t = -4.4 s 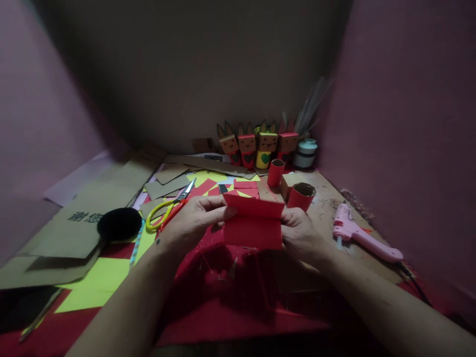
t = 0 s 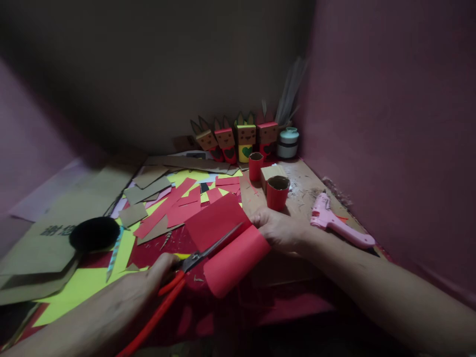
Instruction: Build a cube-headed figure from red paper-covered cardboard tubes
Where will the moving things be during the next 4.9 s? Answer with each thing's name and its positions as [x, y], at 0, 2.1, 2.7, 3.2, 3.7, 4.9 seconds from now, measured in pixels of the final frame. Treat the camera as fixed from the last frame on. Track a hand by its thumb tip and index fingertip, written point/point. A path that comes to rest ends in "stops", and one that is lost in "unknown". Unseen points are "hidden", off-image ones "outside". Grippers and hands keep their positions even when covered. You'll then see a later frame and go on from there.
red paper-covered cardboard tube: [234, 254] [191, 251] [235, 239] [238, 232] [233, 235] [228, 242]
scissors with yellow and red handles: [182, 270] [148, 223] [147, 228] stops
left hand: [171, 294]/[182, 273] [156, 226]/[152, 231] [206, 234]/[212, 216] [220, 230]/[228, 215] [217, 229]/[222, 221] [215, 233]/[217, 236]
right hand: [234, 254]/[231, 250] [196, 243]/[197, 246] [233, 236]/[221, 228] [237, 229]/[224, 216] [235, 229]/[219, 219] [245, 238]/[230, 205]

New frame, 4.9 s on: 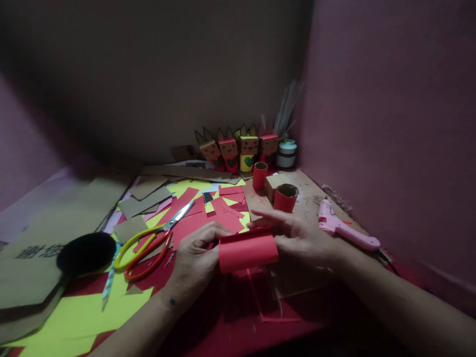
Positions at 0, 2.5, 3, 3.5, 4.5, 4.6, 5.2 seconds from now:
pink hot glue gun: [341, 226] hidden hidden hidden [298, 261] [299, 262] [304, 259]
left hand: [232, 243]/[234, 245] [219, 243]/[234, 242] [219, 241]/[234, 241] [219, 241]/[235, 242] [222, 239]/[235, 242] stops

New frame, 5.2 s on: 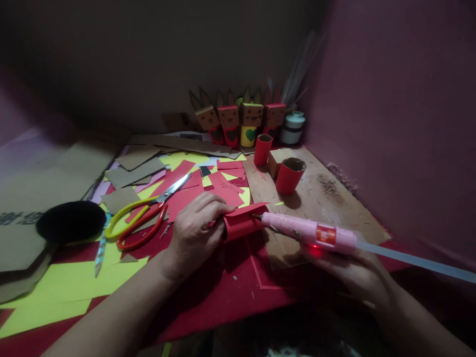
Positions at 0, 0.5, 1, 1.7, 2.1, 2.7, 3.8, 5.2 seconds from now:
red paper-covered cardboard tube: [244, 222] [245, 221] [245, 221] [245, 220] [242, 217] [241, 220] [261, 245] [252, 228]
pink hot glue gun: [314, 232] [319, 230] [323, 228] [329, 227] [344, 203] [344, 197] stops
left hand: [223, 209]/[233, 214] [225, 209]/[232, 215] [223, 209]/[231, 215] [225, 210]/[231, 213] [209, 209]/[225, 210] [227, 213]/[228, 211] [238, 228]/[254, 228] [223, 227]/[243, 224]
right hand: [300, 251]/[280, 221] [305, 248]/[288, 221] [309, 244]/[293, 222] [313, 243]/[294, 213] [338, 209]/[324, 186] [291, 210]/[276, 193] [268, 235]/[250, 221] [279, 195]/[276, 219]

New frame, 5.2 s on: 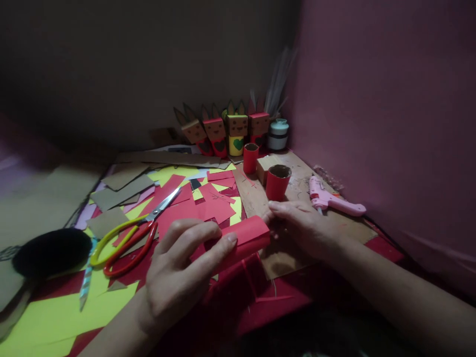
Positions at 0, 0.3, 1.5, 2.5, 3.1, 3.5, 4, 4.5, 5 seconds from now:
red paper-covered cardboard tube: [242, 241] [235, 223] [219, 212] [229, 207] [238, 209] [229, 212] [235, 214] [227, 216] [217, 204]
left hand: [213, 242]/[231, 238] [202, 226]/[219, 212] [229, 216]/[223, 210] [216, 207]/[216, 207] [229, 222]/[234, 221] [223, 215]/[224, 220] [233, 223]/[234, 215] unknown
right hand: [266, 205]/[266, 228] [246, 220]/[250, 226] [228, 218]/[221, 212] [242, 211]/[246, 217] [238, 217]/[235, 207] [254, 227]/[234, 213] [237, 222]/[230, 211] [241, 220]/[227, 214] [247, 205]/[243, 203]

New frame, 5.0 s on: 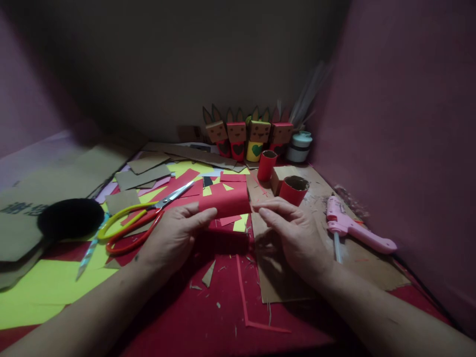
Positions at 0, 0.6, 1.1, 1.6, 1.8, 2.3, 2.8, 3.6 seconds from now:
red paper-covered cardboard tube: [225, 204] [253, 221] [252, 223] [250, 224] [251, 223] [237, 240] [241, 231] [233, 216]
left hand: [225, 211]/[228, 210] [236, 224]/[237, 235] [232, 225]/[231, 211] [225, 218]/[226, 206] [231, 222]/[232, 212] [222, 222]/[228, 219] [238, 230]/[231, 236] [220, 223]/[225, 224]
right hand: [256, 212]/[252, 209] [240, 246]/[245, 209] [244, 241]/[251, 203] [262, 214]/[252, 206] [259, 215]/[251, 209] [254, 224]/[238, 217] [240, 232]/[238, 212] [249, 235]/[255, 194]

